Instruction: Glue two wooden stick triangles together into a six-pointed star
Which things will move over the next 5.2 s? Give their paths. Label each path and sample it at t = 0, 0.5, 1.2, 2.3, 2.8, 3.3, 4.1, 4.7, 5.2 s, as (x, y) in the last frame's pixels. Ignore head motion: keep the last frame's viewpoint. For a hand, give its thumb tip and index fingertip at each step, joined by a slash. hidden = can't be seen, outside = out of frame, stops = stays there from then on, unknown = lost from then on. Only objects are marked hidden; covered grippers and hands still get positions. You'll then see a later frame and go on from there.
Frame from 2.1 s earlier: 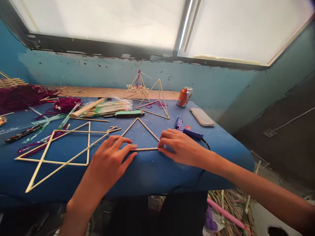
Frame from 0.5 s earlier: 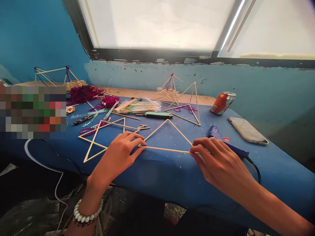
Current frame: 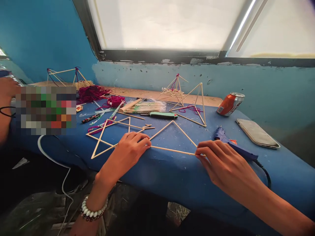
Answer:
green utility knife: (162, 115) (162, 115) (161, 107) (162, 157) (162, 158) (164, 160) (165, 164) (180, 119) (166, 115)
left hand: (148, 145)/(149, 146) (149, 145)/(150, 146) (131, 146)/(135, 145) (137, 154)/(139, 153) (138, 156)/(138, 153) (136, 155)/(138, 153) (135, 155)/(137, 154) (167, 144)/(167, 144) (157, 151)/(157, 153)
right hand: (200, 154)/(198, 156) (187, 122)/(184, 123) (168, 111)/(167, 107) (168, 169)/(166, 151) (166, 168)/(165, 153) (170, 173)/(169, 155) (171, 174)/(169, 156) (184, 122)/(179, 115) (174, 114)/(168, 112)

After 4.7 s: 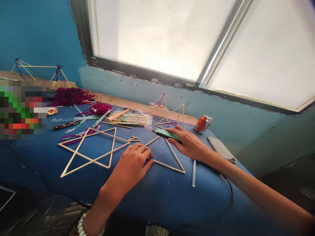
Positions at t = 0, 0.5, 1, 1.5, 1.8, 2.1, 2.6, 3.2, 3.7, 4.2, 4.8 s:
wooden stick triangle: (162, 153) (157, 159) (166, 145) (166, 118) (165, 123) (175, 122) (163, 127) (173, 124) (163, 125) (137, 125) (133, 120)
green utility knife: (166, 134) (153, 129) (158, 132) stops
left hand: (153, 159)/(153, 159) (144, 167)/(144, 169) (130, 138)/(128, 140) (144, 133)/(139, 135) (146, 141)/(148, 146) (151, 149)/(150, 149) (152, 146)/(147, 153) (149, 148)/(147, 153) (149, 149)/(151, 149) (144, 145)/(146, 146) (142, 144)/(143, 146)
right hand: (169, 138)/(165, 131) (161, 130)/(155, 126) (208, 161)/(192, 164) (166, 132)/(158, 138) (170, 134)/(159, 142) (177, 132)/(164, 141) (167, 137)/(160, 145) (172, 134)/(163, 142) (165, 134)/(158, 143) (151, 148)/(148, 148) (146, 151)/(144, 152)

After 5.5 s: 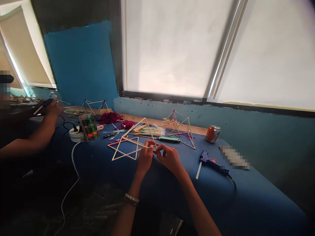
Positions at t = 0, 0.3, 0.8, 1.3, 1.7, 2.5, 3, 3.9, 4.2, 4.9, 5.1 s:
wooden stick triangle: (142, 136) (142, 135) (137, 143) (137, 144) (139, 142) (156, 131) (152, 141) (152, 138) (151, 141) (159, 127) (158, 130)
wooden stick star: (127, 147) (127, 147) (127, 147) (127, 147) (127, 147) (127, 147) (127, 149) (131, 156) (138, 156) (154, 129) (156, 132)
left hand: (152, 145)/(156, 145) (156, 146)/(158, 145) (155, 147)/(159, 144) (155, 146)/(159, 144) (156, 146)/(159, 144) (104, 156)/(105, 160) (111, 149)/(108, 150) (117, 160)/(115, 158) (125, 161)/(122, 157) (141, 131)/(142, 128) (144, 131)/(146, 129)
right hand: (158, 152)/(157, 153) (159, 152)/(157, 153) (159, 150)/(158, 150) (161, 148)/(161, 148) (161, 145)/(158, 149) (174, 138)/(171, 144) (169, 140)/(167, 141) (169, 140)/(166, 142) (169, 139)/(166, 141) (175, 133)/(172, 133) (170, 130)/(170, 132)

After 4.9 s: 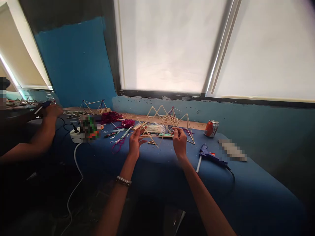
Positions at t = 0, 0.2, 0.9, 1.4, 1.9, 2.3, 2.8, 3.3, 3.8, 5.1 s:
wooden stick star: (154, 127) (156, 129) (160, 130) (160, 130) (159, 129) (158, 130) stops
left hand: (141, 129)/(142, 126) (144, 129)/(145, 127) (147, 131)/(152, 135) (147, 131)/(151, 135) (146, 131)/(149, 135) (147, 132)/(149, 136) (144, 131)/(147, 134) stops

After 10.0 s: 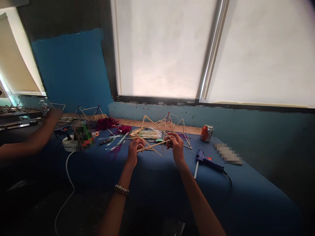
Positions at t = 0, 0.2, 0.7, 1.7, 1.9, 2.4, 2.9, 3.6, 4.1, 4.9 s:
wooden stick triangle: (151, 135) (151, 135) (151, 136) (152, 135) (152, 136) (152, 135) (151, 135) (152, 135) (150, 149) (159, 160)
wooden stick star: (153, 136) (153, 136) (153, 137) (153, 136) (153, 136) (153, 136) (153, 136) (153, 136) (152, 151) (161, 161)
left hand: (141, 138)/(143, 142) (141, 138)/(143, 142) (141, 138)/(143, 142) (141, 138)/(143, 143) (141, 138)/(143, 143) (141, 138)/(144, 142) (141, 138)/(143, 143) (142, 137)/(144, 142) (144, 150)/(141, 158) (147, 155)/(145, 158)
right hand: (170, 138)/(168, 135) (171, 138)/(168, 135) (171, 138)/(168, 135) (171, 139)/(168, 136) (171, 138)/(168, 135) (171, 138)/(168, 135) (171, 138)/(168, 135) (172, 139)/(169, 135) (172, 151)/(168, 148) (180, 166)/(177, 165)

